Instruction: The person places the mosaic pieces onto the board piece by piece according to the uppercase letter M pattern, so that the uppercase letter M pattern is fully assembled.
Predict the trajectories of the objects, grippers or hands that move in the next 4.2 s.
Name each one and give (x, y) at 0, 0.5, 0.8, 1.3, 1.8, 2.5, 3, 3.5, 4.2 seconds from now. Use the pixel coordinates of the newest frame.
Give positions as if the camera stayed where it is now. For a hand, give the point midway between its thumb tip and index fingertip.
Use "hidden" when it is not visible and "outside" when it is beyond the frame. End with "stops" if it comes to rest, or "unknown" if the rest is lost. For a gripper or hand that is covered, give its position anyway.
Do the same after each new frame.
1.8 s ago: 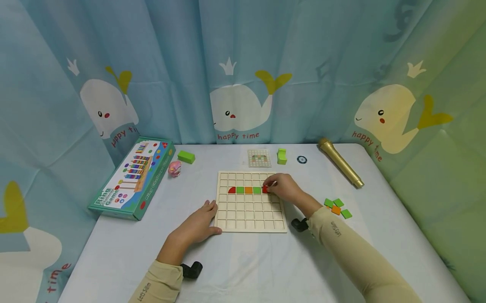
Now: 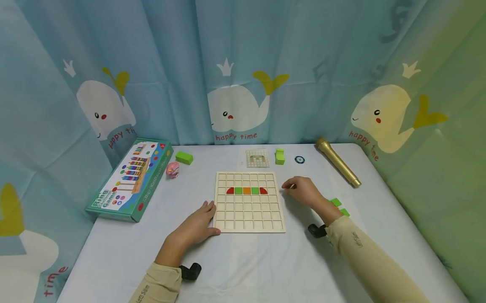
green square mosaic piece: hidden hidden hidden hidden (325, 201) (322, 200) (311, 197) (300, 195) (281, 191)
right hand: (294, 189) (306, 192) (315, 193) (326, 196) (333, 201) (330, 201) (321, 197) (310, 193) (292, 188)

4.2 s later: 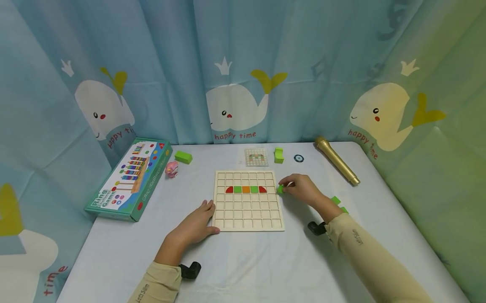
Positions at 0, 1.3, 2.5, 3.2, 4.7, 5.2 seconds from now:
green square mosaic piece: (280, 190) (257, 190) (238, 195) (230, 196) stops
right hand: (291, 187) (267, 186) (247, 192) (238, 194) (248, 195) (264, 196)

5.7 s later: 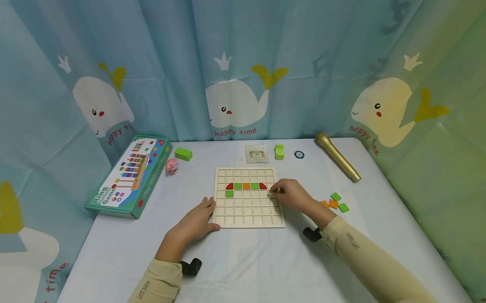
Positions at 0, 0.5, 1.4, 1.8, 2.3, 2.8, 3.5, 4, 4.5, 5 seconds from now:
orange square mosaic piece: (324, 204) (324, 204) (324, 204) (324, 204) (324, 204) (325, 203) (322, 202) (312, 196) (303, 194) (293, 192)
right hand: (280, 195) (297, 197) (318, 201) (322, 204) (327, 206) (329, 207) (327, 204) (319, 197) (312, 193) (303, 191)

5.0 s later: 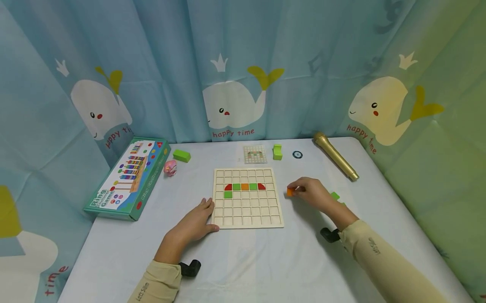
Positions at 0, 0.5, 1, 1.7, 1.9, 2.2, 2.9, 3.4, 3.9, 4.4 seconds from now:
orange square mosaic piece: (291, 192) (280, 191) (273, 190) (264, 189) (261, 189) (256, 190) (244, 192) (236, 197) (229, 200) (228, 203)
right hand: (301, 191) (290, 190) (282, 189) (273, 188) (270, 188) (265, 189) (253, 191) (245, 194) (239, 197) (237, 201)

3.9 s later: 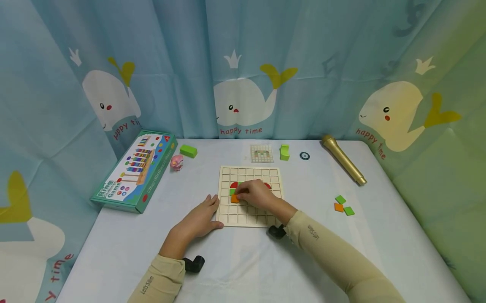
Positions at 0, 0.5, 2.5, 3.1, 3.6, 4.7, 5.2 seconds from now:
right hand: (245, 196) (243, 199) (296, 196) (322, 198) (339, 201) (350, 201) (350, 200)

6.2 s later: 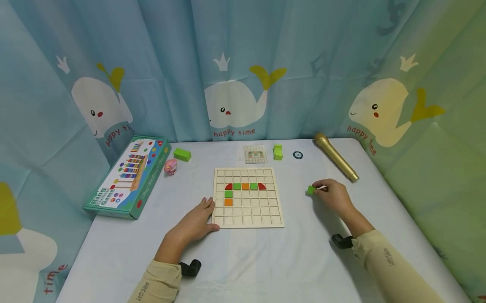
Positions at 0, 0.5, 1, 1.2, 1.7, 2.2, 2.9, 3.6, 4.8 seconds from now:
green square mosaic piece: (311, 190) (299, 189) (285, 188) (277, 188) (268, 188) (257, 190) (247, 193) stops
right hand: (324, 189) (311, 188) (296, 186) (290, 187) (280, 187) (268, 189) (258, 192) (256, 194) (290, 193)

